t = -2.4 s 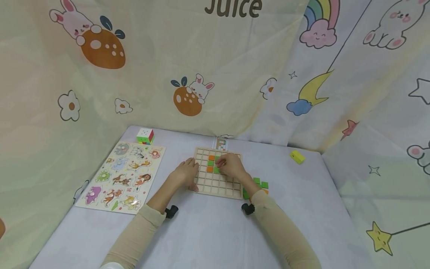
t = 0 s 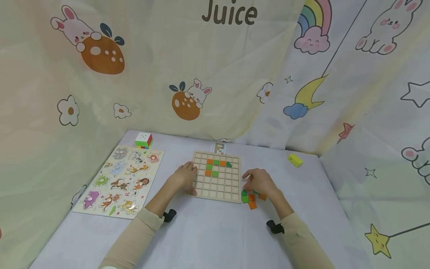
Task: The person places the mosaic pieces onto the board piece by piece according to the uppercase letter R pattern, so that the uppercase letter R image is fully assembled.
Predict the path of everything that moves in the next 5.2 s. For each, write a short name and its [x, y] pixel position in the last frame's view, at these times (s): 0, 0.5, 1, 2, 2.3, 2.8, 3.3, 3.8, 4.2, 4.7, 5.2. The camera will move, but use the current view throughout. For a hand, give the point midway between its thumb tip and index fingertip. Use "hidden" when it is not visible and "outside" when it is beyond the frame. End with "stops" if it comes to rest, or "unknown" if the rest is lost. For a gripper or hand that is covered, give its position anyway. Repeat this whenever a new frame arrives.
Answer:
orange square tile: [249, 190] [238, 183] [230, 180] [222, 175] stops
dark green quarter-circle tile: [244, 194] [244, 194] [244, 194] [244, 194] [244, 194] [244, 194] [244, 194] [244, 194] [245, 194] [242, 180] [230, 176]
right hand: [245, 185] [239, 179] [230, 177] [224, 172] [227, 171] [237, 177] [244, 190] [245, 191] [245, 192] [240, 175] [230, 170]

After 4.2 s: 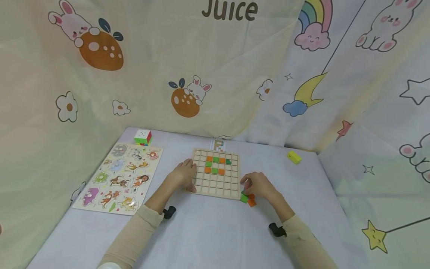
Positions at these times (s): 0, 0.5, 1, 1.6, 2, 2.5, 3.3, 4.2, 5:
dark green quarter-circle tile: [245, 191] [241, 177] [229, 173] stops
light green square tile: hidden hidden hidden hidden hidden hidden hidden [253, 181] [239, 171]
right hand: [245, 190] [239, 172] [230, 168] [229, 168] [229, 169] [231, 168] [247, 174] [254, 183] [242, 165]

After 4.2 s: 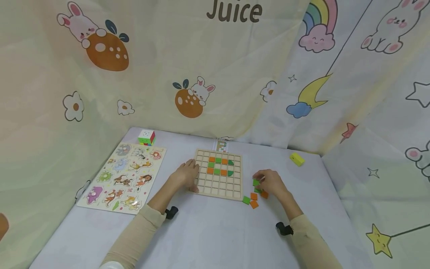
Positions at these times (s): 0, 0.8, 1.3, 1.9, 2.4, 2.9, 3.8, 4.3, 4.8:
light green square tile: [256, 182] [242, 173] [232, 168] stops
light green square tile: [257, 190] [257, 190] [257, 190] [257, 190] [257, 190] [257, 190] [257, 190] [254, 190] [242, 182]
right hand: [257, 184] [245, 166] [236, 163] [233, 165] [234, 165] [240, 170] [258, 190] [255, 189] [244, 177]

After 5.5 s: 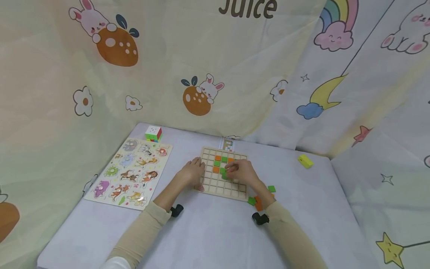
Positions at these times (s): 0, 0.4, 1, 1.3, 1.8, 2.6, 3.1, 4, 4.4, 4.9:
light green square tile: [225, 176] [216, 176] stops
orange square tile: [257, 200] [257, 200] [257, 200] [257, 200] [257, 200] [257, 200] [256, 194] [224, 176] stops
right hand: [227, 173] [219, 171] [219, 173] [226, 173] [244, 179] [262, 196] [256, 189] [227, 172] [224, 174] [229, 176]

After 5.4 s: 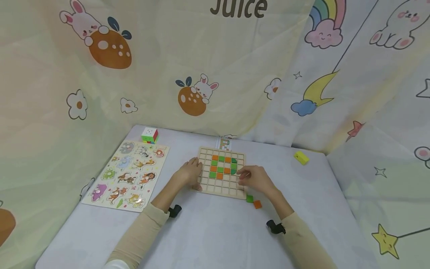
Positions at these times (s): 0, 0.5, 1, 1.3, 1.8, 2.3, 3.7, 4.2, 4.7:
orange square tile: [257, 204] [257, 204] [259, 205] [260, 204] [251, 195] [233, 183] [211, 182] stops
right hand: [239, 180] [251, 197] [257, 202] [260, 200] [252, 188] [236, 176] [214, 179] [219, 178] [235, 182]

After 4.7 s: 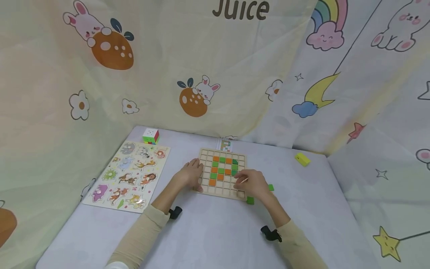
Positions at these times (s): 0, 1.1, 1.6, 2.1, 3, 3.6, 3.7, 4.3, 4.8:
light green square tile: [251, 200] [251, 199] [241, 189] [230, 183] [227, 184] stops
right hand: [236, 183] [253, 198] [244, 187] [232, 181] [229, 183] [244, 182] [247, 182] [263, 184] [271, 184]

